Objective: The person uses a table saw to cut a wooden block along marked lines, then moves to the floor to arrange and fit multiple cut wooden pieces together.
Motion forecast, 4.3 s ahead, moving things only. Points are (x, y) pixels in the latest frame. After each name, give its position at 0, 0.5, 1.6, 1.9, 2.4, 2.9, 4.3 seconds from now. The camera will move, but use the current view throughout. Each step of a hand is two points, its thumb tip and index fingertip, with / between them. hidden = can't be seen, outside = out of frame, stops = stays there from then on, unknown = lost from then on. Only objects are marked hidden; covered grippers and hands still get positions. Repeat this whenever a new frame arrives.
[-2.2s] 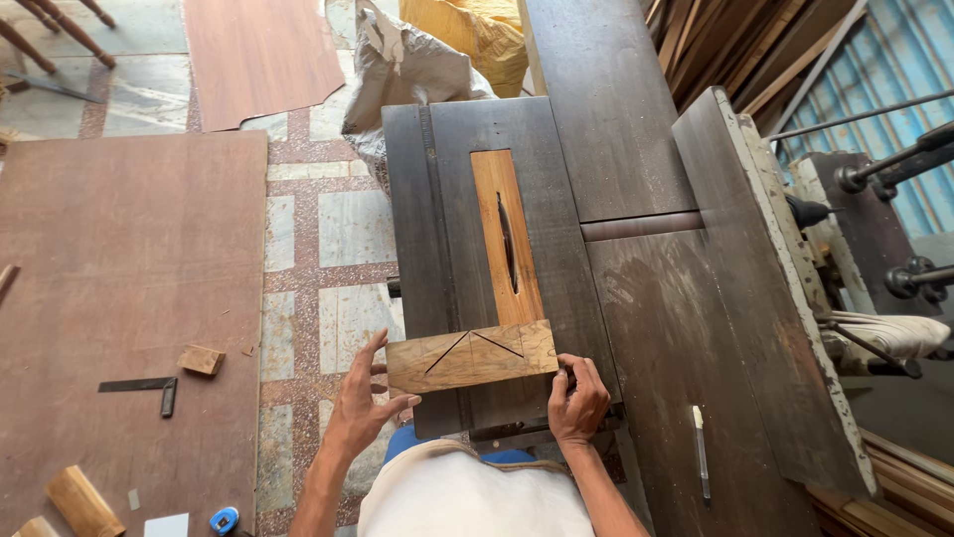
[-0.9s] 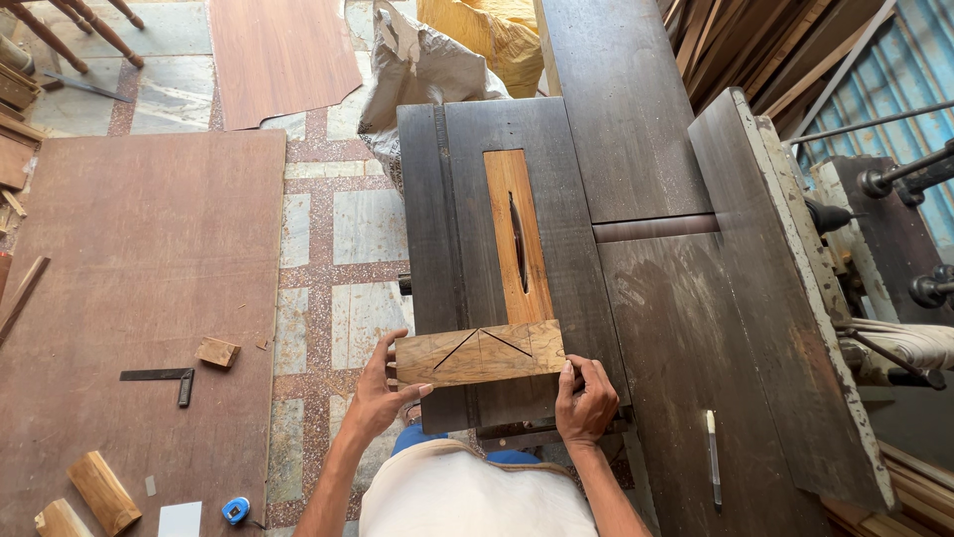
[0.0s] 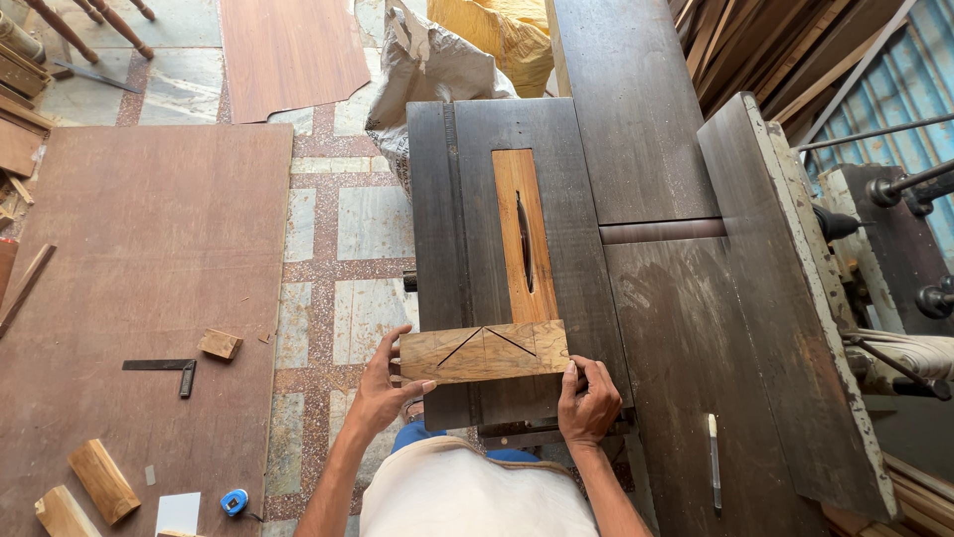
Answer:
wooden block with diagonal cuts: (484, 354) (484, 354) (484, 353) (484, 353) (484, 352) (483, 351) (479, 317)
left hand: (436, 390)/(409, 328) (436, 390)/(410, 330) (434, 390)/(407, 329) (435, 391)/(408, 329) (435, 390)/(408, 328) (435, 389)/(407, 328) (500, 355)/(489, 285)
right hand: (574, 362)/(571, 359) (574, 362)/(572, 360) (573, 360)/(570, 358) (573, 360)/(570, 358) (573, 359)/(570, 357) (573, 359)/(570, 357) (549, 347)/(551, 319)

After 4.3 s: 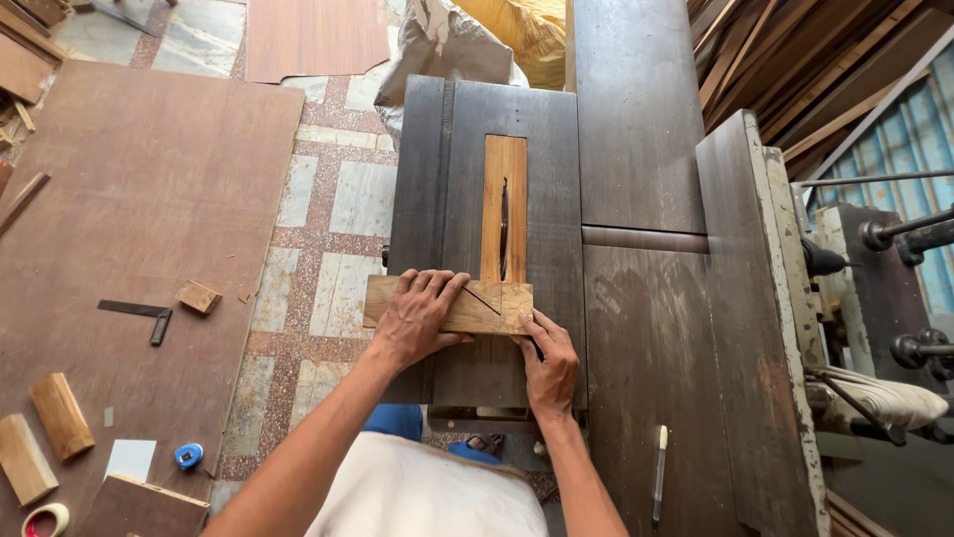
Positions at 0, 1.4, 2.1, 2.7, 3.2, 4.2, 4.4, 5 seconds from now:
left hand: (469, 347)/(461, 276) (467, 338)/(464, 266) (463, 329)/(460, 257) (459, 343)/(455, 266) (461, 341)/(458, 268) (461, 333)/(457, 258) stops
right hand: (520, 341)/(523, 313) (525, 329)/(527, 305) (536, 248)/(537, 277) (525, 270)/(531, 285) stops

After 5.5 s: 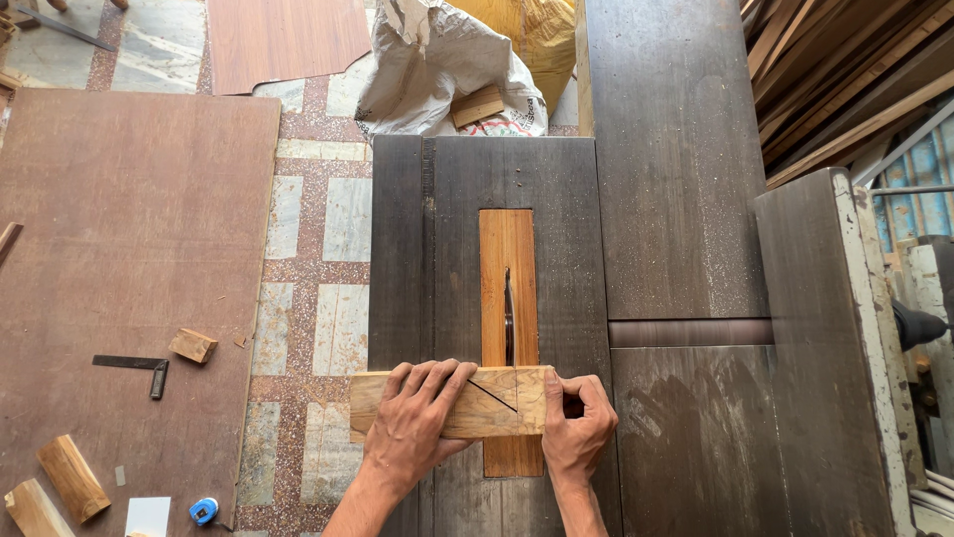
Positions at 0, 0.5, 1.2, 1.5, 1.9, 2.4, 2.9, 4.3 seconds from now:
wooden block with diagonal cuts: (452, 404) (453, 401) (456, 395) (458, 391) (458, 390) (458, 386) stops
left hand: (472, 451)/(469, 363) (473, 445)/(470, 360) (474, 437)/(473, 354) (475, 435)/(475, 352) (476, 433)/(477, 350) (476, 429)/(477, 346) (476, 426)/(478, 345) (477, 420)/(478, 338)
right hand: (549, 374)/(556, 400) (550, 371)/(556, 398) (553, 366)/(559, 395) (555, 365)/(562, 395) (555, 362)/(562, 393) (555, 360)/(562, 390) (556, 358)/(562, 388) (556, 348)/(563, 380)

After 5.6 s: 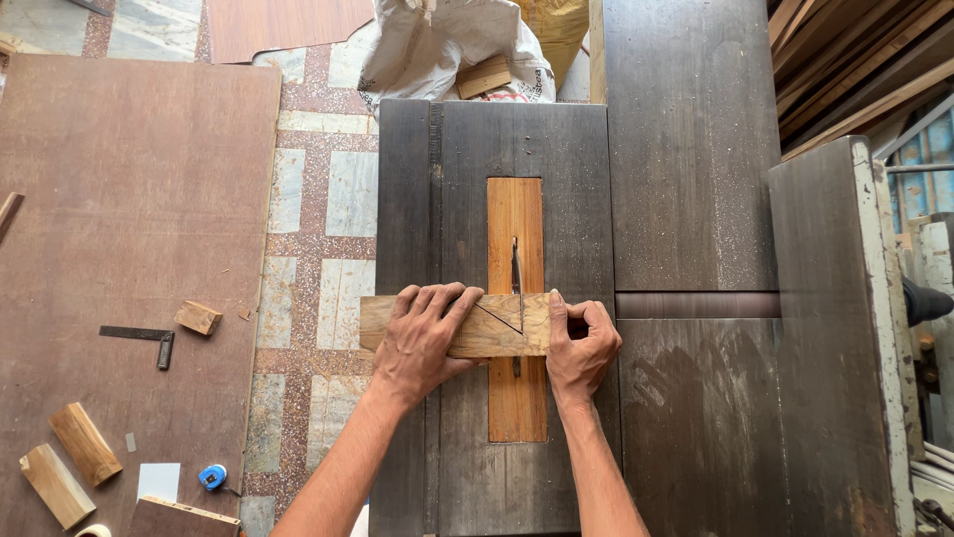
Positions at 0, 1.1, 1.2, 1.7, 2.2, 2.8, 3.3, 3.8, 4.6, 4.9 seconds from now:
wooden block with diagonal cuts: (458, 328) (447, 487) (446, 489) (456, 495) (455, 491) (438, 453) (569, 461) (587, 470) (601, 446) (608, 440)
left hand: (476, 368)/(477, 287) outside/(424, 460) outside/(385, 450) (380, 529)/(378, 445) (379, 524)/(369, 436) (408, 418)/(392, 380) (463, 467)/(443, 442) (475, 306)/(480, 299) (530, 448)/(500, 398) (534, 473)/(509, 397)
right hand: (554, 296)/(562, 326) (561, 481)/(563, 479) (557, 499)/(564, 483) (560, 475)/(560, 452) (524, 536)/(548, 460) outside/(519, 498) (617, 521)/(662, 457) (567, 503)/(597, 461) (604, 414)/(612, 414) (603, 407)/(613, 407)

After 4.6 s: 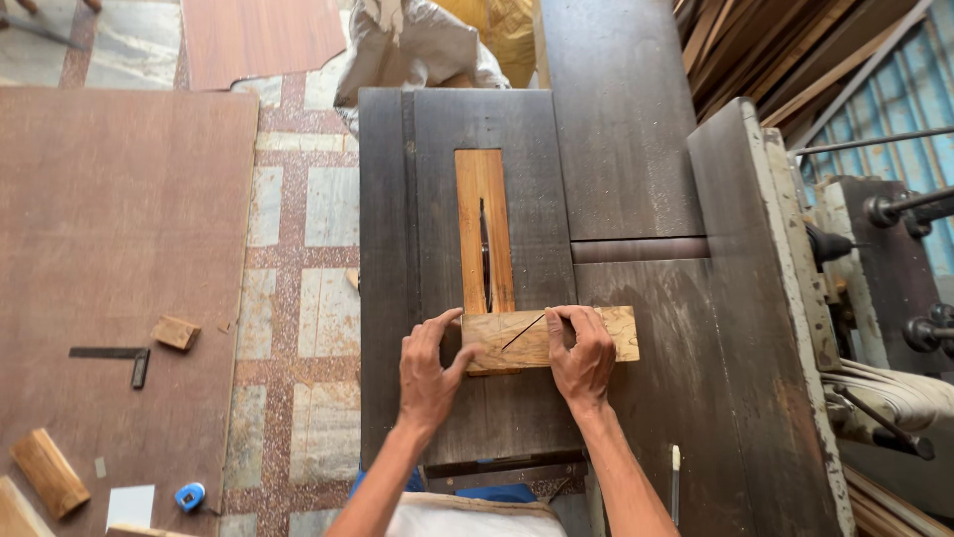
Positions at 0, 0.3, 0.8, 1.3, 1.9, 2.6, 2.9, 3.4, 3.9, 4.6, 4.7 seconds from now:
wooden block with diagonal cuts: (549, 340) (554, 334) (553, 326) (549, 310) (549, 307) (549, 307) (550, 308) (549, 306) (551, 305) (551, 300) (551, 310)
left hand: (486, 350)/(456, 308) (491, 373)/(463, 303) (491, 368)/(461, 300) (489, 359)/(453, 293) (485, 355)/(451, 297) (454, 258)/(432, 235) (451, 262)/(443, 237) (449, 263)/(445, 236) (449, 263)/(445, 234) stops
right hand: (548, 310)/(557, 314) (547, 306)/(557, 307) (539, 305)/(548, 296) (537, 293)/(546, 284) stops

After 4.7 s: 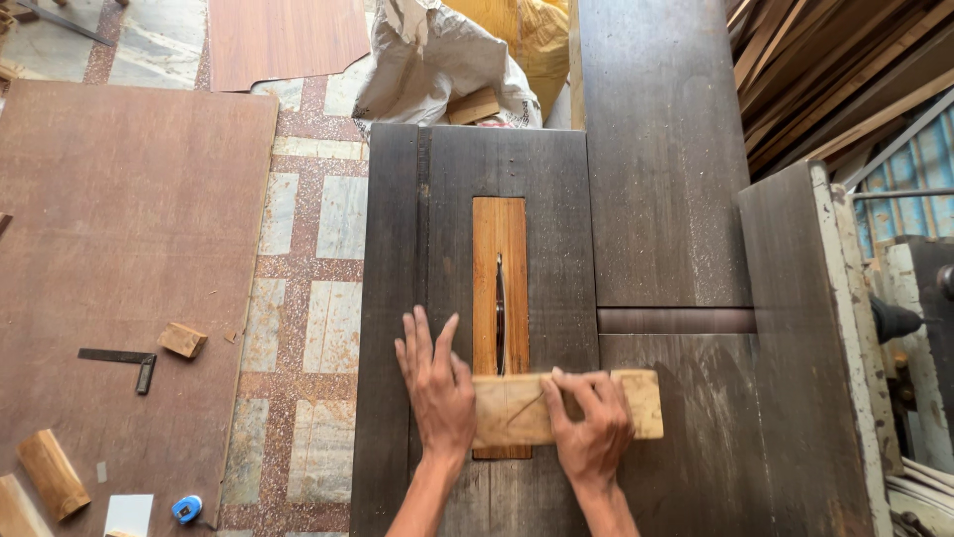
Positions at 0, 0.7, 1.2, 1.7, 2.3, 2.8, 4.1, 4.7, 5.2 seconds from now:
wooden block with diagonal cuts: (563, 409) (565, 403) (565, 405) (565, 400) (564, 396) (565, 394) (563, 384) stops
right hand: (545, 381)/(557, 377) (544, 378)/(555, 373) (545, 377)/(557, 373) (546, 373)/(556, 370) (544, 369)/(555, 366) (545, 366)/(557, 362) (543, 356)/(556, 353) (543, 352)/(555, 349) (542, 347)/(554, 346)

